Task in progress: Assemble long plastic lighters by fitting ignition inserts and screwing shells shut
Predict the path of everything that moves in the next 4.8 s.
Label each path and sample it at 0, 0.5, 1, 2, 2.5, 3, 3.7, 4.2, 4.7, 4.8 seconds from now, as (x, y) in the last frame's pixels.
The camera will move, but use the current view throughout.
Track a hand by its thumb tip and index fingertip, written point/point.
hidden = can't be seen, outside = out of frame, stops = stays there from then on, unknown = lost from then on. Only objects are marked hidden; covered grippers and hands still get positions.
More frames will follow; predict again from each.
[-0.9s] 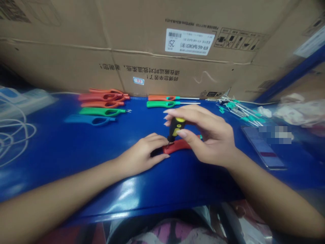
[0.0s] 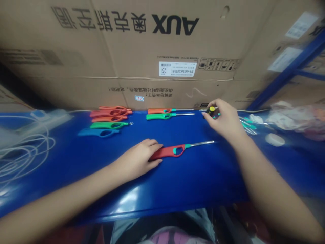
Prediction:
black and yellow screwdriver: (213, 111) hidden hidden hidden hidden (217, 127) stops
assembled red long lighter: (174, 151) (162, 126) (163, 110) stops
red lighter shell half: hidden hidden hidden hidden (117, 112) (133, 124) (163, 146) (165, 140) (167, 144) (167, 154)
red lighter shell half: hidden hidden hidden hidden hidden hidden (163, 149) (163, 149) (153, 146) (160, 144)
left hand: (161, 159)/(164, 147) (154, 130)/(155, 129) (158, 112)/(158, 109) (162, 116)/(160, 118) (120, 115)/(115, 117) unknown
right hand: (205, 113)/(207, 110) (213, 131)/(207, 124) unknown

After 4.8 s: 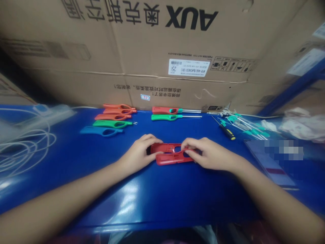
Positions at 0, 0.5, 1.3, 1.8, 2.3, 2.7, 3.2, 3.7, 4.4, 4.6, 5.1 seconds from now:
red lighter shell half: (174, 159) (172, 167) (170, 159) (169, 158) (171, 156) (171, 157) (164, 154) (158, 150) (161, 149) stops
red lighter shell half: (166, 148) (166, 148) (167, 145) (169, 143) (162, 139) stops
metal ignition tube with wires and teal collar: hidden hidden hidden hidden hidden hidden (232, 116) (190, 135) (183, 141) (186, 143) (189, 147)
left hand: (162, 152)/(164, 145) (165, 153)/(166, 147) (161, 153)/(165, 149) (166, 167)/(172, 151) (164, 162)/(168, 153) (165, 162)/(169, 154) (158, 158)/(162, 156) (154, 153)/(154, 149) (160, 138)/(162, 140) (162, 142)/(163, 143) (163, 147)/(165, 147)
right hand: (187, 152)/(182, 152) (183, 156)/(180, 153) (181, 155)/(180, 153) (181, 152)/(180, 151) (210, 122)/(206, 121) (236, 131)/(238, 127) (231, 118)/(229, 114) (189, 137)/(189, 137) (186, 144)/(184, 145) (182, 147)/(193, 152) (186, 150)/(201, 154)

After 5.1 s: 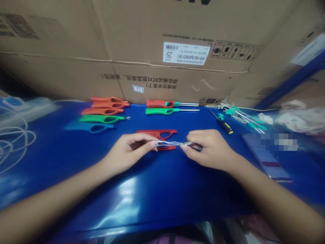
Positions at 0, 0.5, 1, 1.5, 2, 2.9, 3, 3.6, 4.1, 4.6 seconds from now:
red lighter shell half: (158, 146) (158, 146) (152, 147) (152, 148) (152, 148) (154, 148) (154, 148) (155, 148) (160, 147) (159, 146)
metal ignition tube with wires and teal collar: (186, 144) (181, 143) (179, 147) (179, 149) (180, 147) stops
left hand: (158, 144)/(160, 144) (152, 141)/(155, 137) (150, 143)/(154, 142) (150, 145)/(153, 144) (150, 144)/(154, 143) (153, 146)/(158, 146) (154, 146)/(158, 144) (153, 146)/(160, 142) (154, 156)/(162, 141) (154, 155)/(160, 140)
right hand: (182, 147)/(199, 151) (183, 145)/(180, 145) (180, 149)/(176, 148) (180, 151)/(174, 150) (180, 149)/(177, 149) (176, 149)/(177, 151) (176, 149)/(178, 152) (177, 149)/(179, 152) (180, 147)/(182, 150) (180, 147)/(183, 150)

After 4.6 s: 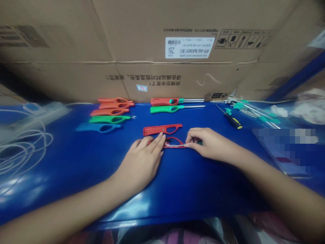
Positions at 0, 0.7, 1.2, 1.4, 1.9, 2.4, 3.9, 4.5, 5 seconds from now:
red lighter shell half: (166, 144) (165, 147) (165, 149) (165, 149) (165, 149) (164, 149) (169, 152) stops
metal ignition tube with wires and teal collar: (188, 145) (195, 146) (195, 145) (195, 145) (195, 146) (195, 146) (201, 149) (192, 150) (193, 148)
left hand: (161, 152)/(166, 138) (164, 146)/(169, 143) (165, 145)/(168, 144) (164, 147)/(168, 146) (163, 148)/(168, 149) (163, 145)/(166, 146) (169, 157)/(175, 148) (166, 156)/(173, 148) (166, 156)/(175, 154)
right hand: (187, 144)/(189, 147) (175, 153)/(174, 151) (175, 153)/(177, 152) (176, 151)/(176, 151) (185, 157)/(179, 157) (183, 156)/(178, 157) (178, 146)/(178, 149) (184, 156)/(180, 153) (183, 151)/(184, 151)

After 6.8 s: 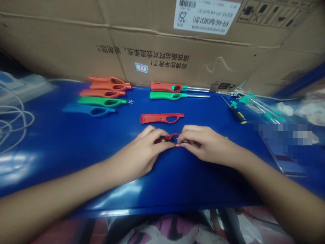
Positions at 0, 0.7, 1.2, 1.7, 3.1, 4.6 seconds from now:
metal ignition tube with wires and teal collar: (196, 142) (196, 142) (196, 142) (196, 142) (196, 142) (203, 139)
right hand: (183, 143)/(179, 147) (182, 144)/(178, 145) (182, 143)/(178, 146) (183, 143)/(179, 146) (183, 143)/(182, 145) (239, 101)/(238, 103)

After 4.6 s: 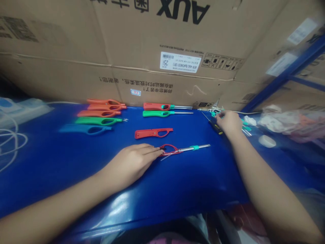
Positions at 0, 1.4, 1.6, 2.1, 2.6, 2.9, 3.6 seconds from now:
red lighter shell half: (162, 150) (157, 154) (157, 154) (157, 154) (159, 153) stops
right hand: (216, 117)/(215, 118) (172, 154)/(173, 156) (172, 154)/(173, 157) (174, 154)/(174, 159) (179, 150)/(179, 150) (178, 151)/(180, 152) (175, 150)/(181, 151)

